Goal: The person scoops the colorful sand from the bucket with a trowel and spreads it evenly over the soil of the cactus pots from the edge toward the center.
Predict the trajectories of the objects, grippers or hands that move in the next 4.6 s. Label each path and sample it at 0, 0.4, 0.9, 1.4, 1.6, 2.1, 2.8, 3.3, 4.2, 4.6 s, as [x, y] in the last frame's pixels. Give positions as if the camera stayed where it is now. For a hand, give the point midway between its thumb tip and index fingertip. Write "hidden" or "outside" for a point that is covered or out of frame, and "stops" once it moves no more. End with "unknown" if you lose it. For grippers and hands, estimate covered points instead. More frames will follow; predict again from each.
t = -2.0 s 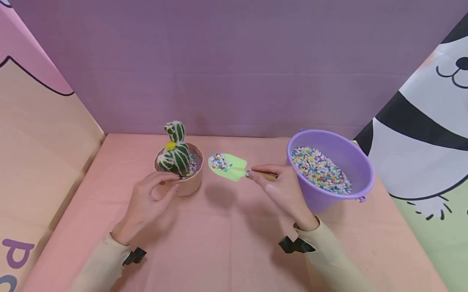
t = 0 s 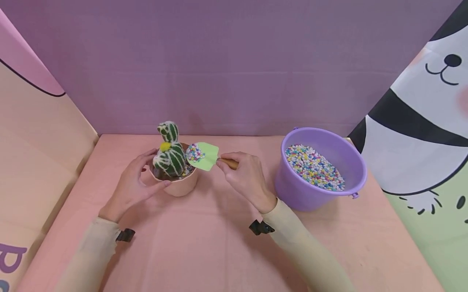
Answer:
green trowel with wooden handle: [210, 157] [210, 158] [211, 158] [212, 158] [212, 158] [212, 157] [212, 158] [212, 158] [218, 151] [224, 147]
left hand: [176, 167] [177, 169] [178, 169] [177, 166] [178, 167] [180, 173] [184, 166] [183, 167] [165, 157] [165, 155]
right hand: [228, 158] [228, 159] [230, 159] [231, 160] [230, 160] [230, 159] [231, 161] [231, 161] [238, 155] [244, 151]

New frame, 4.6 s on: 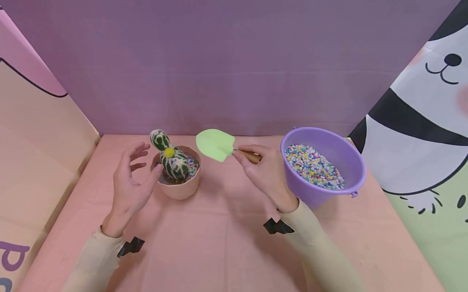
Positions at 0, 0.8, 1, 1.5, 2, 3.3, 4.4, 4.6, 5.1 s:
green trowel with wooden handle: [224, 147] [246, 143] [253, 143] [269, 144] [286, 143] [329, 159] [314, 164] [314, 165] [321, 165]
left hand: [166, 154] [196, 160] [212, 166] [234, 179] [244, 178] [290, 168] [300, 168] stops
right hand: [244, 151] [263, 146] [271, 147] [287, 147] [303, 149] [347, 162] [325, 165] [326, 168] [340, 169]

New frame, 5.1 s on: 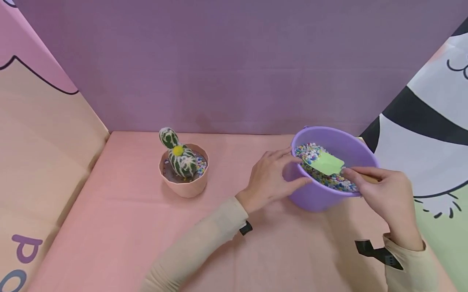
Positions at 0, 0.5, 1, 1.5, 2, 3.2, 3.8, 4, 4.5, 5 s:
green trowel with wooden handle: [333, 165] [342, 162] [341, 161] [343, 160] [339, 160] [307, 162] [293, 163] [288, 164] [267, 168] [249, 167]
left hand: [312, 169] [312, 169] [312, 169] [310, 170] [302, 171] [275, 176] [265, 175] [262, 175] [254, 184] [237, 187]
right hand: [353, 171] [364, 170] [363, 169] [365, 168] [361, 168] [330, 169] [317, 169] [311, 169] [291, 173] [272, 170]

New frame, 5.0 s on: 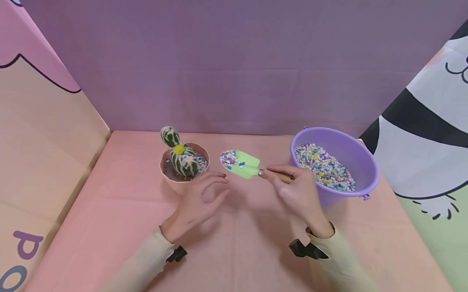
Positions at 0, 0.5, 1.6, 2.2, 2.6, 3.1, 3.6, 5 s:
green trowel with wooden handle: [249, 166] [239, 166] [222, 160] stops
left hand: [237, 186] [208, 186] [183, 164] [184, 166] [184, 168] [187, 174] [187, 167] [186, 169]
right hand: [272, 170] [261, 168] [242, 163] [238, 162] stops

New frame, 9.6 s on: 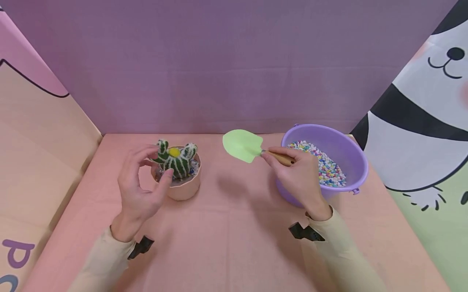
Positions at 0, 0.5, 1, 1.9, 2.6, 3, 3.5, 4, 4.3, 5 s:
green trowel with wooden handle: [252, 148] [275, 145] [307, 145] [346, 165] [335, 169] [332, 169] [333, 161] [335, 161] [335, 160] [331, 160]
left hand: [176, 158] [211, 167] [243, 180] [286, 173] [300, 164] [301, 164] [301, 164] [301, 165] [301, 164] [295, 163]
right hand: [272, 153] [294, 151] [326, 153] [365, 163] [347, 166] [347, 165] [356, 165] [358, 165] [358, 165] [353, 164]

